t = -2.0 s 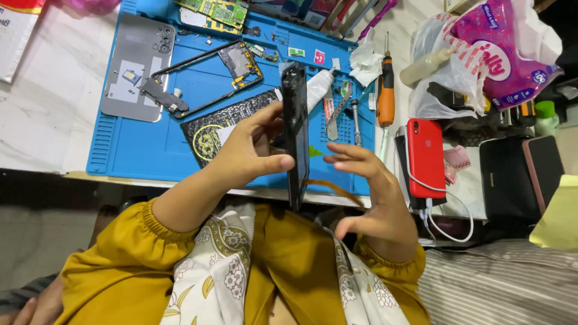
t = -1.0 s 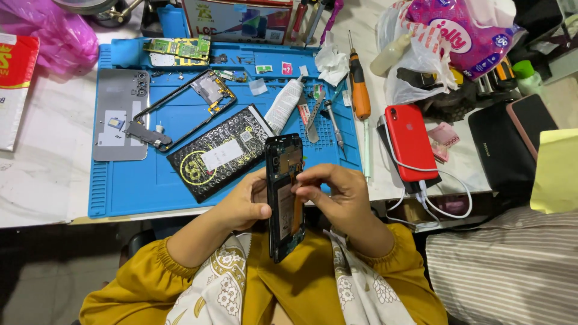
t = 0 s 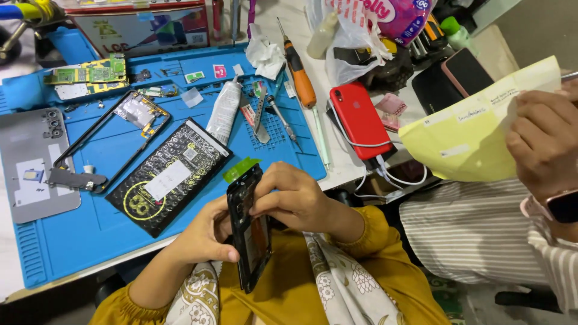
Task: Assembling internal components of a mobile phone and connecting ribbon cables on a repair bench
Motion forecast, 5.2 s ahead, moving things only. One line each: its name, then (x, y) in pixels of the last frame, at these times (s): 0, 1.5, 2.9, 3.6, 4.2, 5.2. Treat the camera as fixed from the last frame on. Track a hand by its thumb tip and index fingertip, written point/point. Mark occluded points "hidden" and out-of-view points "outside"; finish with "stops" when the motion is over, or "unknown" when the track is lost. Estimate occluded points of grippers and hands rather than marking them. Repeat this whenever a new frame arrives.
black opened smartphone with orange ribbon cables: (249, 226) (249, 230) (259, 242) stops
left hand: (240, 257)/(254, 206) (246, 263)/(263, 197) (254, 272)/(268, 204) stops
right hand: (248, 210)/(253, 214) (250, 219)/(253, 219) (266, 225)/(263, 199) (266, 224)/(262, 203) (268, 225)/(264, 204) (267, 229)/(267, 201)

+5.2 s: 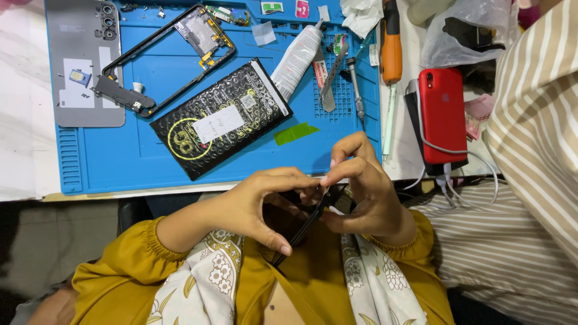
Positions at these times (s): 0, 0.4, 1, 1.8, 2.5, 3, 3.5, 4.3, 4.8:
black opened smartphone with orange ribbon cables: (305, 223) (307, 222) (302, 223) (304, 225) (302, 225) (302, 226) (302, 226) (277, 195) (264, 189)
left hand: (294, 253)/(322, 184) (291, 254)/(320, 187) (290, 254)/(320, 186) (291, 257)/(321, 186) (290, 257)/(319, 187) (290, 258)/(321, 189) (291, 259)/(320, 190) (284, 244)/(287, 160) (284, 209)/(258, 152)
right hand: (316, 210)/(329, 182) (313, 209)/(323, 182) (316, 207)/(322, 183) (316, 220)/(325, 187) (311, 221)/(324, 188) (313, 219)/(325, 191) (311, 218)/(325, 192) (288, 210)/(288, 207) (277, 202)/(273, 199)

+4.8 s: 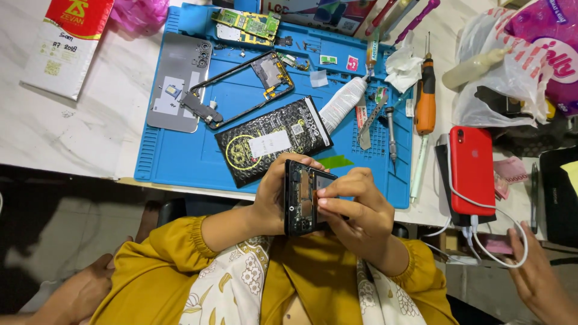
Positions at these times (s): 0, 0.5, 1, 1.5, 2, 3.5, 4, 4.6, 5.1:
black opened smartphone with orange ribbon cables: (309, 198) (312, 195) (313, 195) (314, 200) (315, 202) (314, 203) (311, 194) (313, 202) (255, 146)
left hand: (321, 221)/(308, 167) (321, 225)/(305, 162) (326, 208)/(308, 162) (326, 202)/(310, 162) (328, 202)/(312, 165) (322, 209)/(313, 171) (323, 231)/(309, 169) (325, 215)/(312, 173) (272, 179)/(241, 114)
right hand: (321, 208)/(318, 206) (328, 201)/(319, 201) (331, 202)/(321, 197) (331, 206)/(321, 202) (337, 215)/(319, 213) (337, 222)/(315, 215) (347, 209)/(315, 206) (338, 212)/(313, 206) (318, 209)/(335, 161)

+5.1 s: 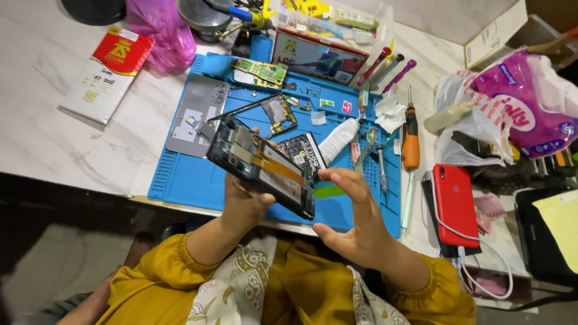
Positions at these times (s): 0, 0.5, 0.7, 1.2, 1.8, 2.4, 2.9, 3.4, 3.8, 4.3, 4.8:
black opened smartphone with orange ribbon cables: (262, 167) (261, 144) (266, 144) (267, 144) (276, 155) (275, 162) (277, 160) (270, 161) (274, 163) (279, 165) (279, 167)
left hand: (275, 196)/(251, 140) (283, 175)/(255, 131) (288, 178)/(257, 127) (289, 177)/(258, 127) (292, 196)/(265, 136) (298, 203)/(272, 140) (295, 201)/(268, 135) (281, 198)/(257, 134) (286, 201)/(266, 136) (290, 207)/(270, 141) (294, 204)/(275, 145)
right hand: (315, 223)/(331, 178) (283, 193)/(280, 125) (288, 195)/(283, 128) (286, 193)/(284, 130) (285, 200)/(279, 145) (291, 204)/(277, 163) (293, 202)/(285, 144) (314, 178)/(377, 91) (323, 160)/(381, 88) (290, 210)/(288, 145) (294, 209)/(283, 171)

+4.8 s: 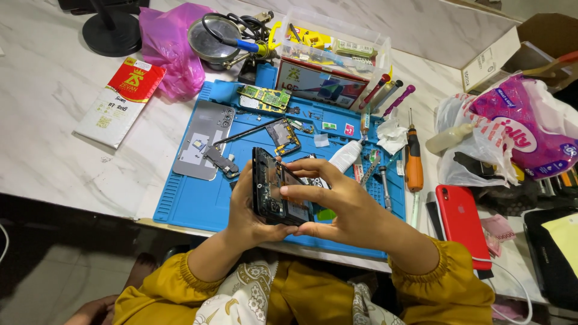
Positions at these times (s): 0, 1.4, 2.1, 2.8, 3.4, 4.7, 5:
black opened smartphone with orange ribbon cables: (281, 189) (280, 184) (280, 185) (277, 183) (279, 179) (281, 210) (280, 204)
left hand: (295, 226)/(277, 167) (295, 226)/(277, 168) (295, 227)/(277, 170) (295, 223)/(279, 167) (296, 213)/(282, 155) (294, 248)/(277, 186) (290, 247)/(263, 174)
right hand: (295, 231)/(284, 193) (292, 232)/(283, 186) (289, 229)/(281, 186) (289, 224)/(279, 184) (290, 220)/(289, 164) (295, 242)/(283, 216) (293, 243)/(282, 213)

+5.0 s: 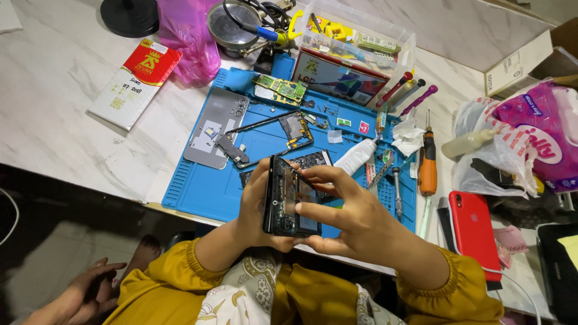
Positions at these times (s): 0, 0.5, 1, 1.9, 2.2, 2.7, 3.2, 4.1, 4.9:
black opened smartphone with orange ribbon cables: (293, 199) (288, 193) (286, 167) (293, 166) (290, 172) (287, 182) (344, 257) (336, 225) (391, 195)
left hand: (300, 244)/(279, 167) (297, 233)/(288, 161) (296, 197)/(282, 158) (309, 209)/(289, 152) (298, 204)/(288, 153) (295, 222)/(286, 154) (341, 302)/(347, 235) (327, 239)/(328, 170) (276, 222)/(286, 192)
right hand: (303, 240)/(295, 208) (304, 238)/(293, 204) (305, 217)/(312, 148) (300, 216)/(305, 151) (386, 165)/(435, 97) outside (333, 302)/(363, 234) (344, 277)/(354, 213) (407, 239)/(395, 174)

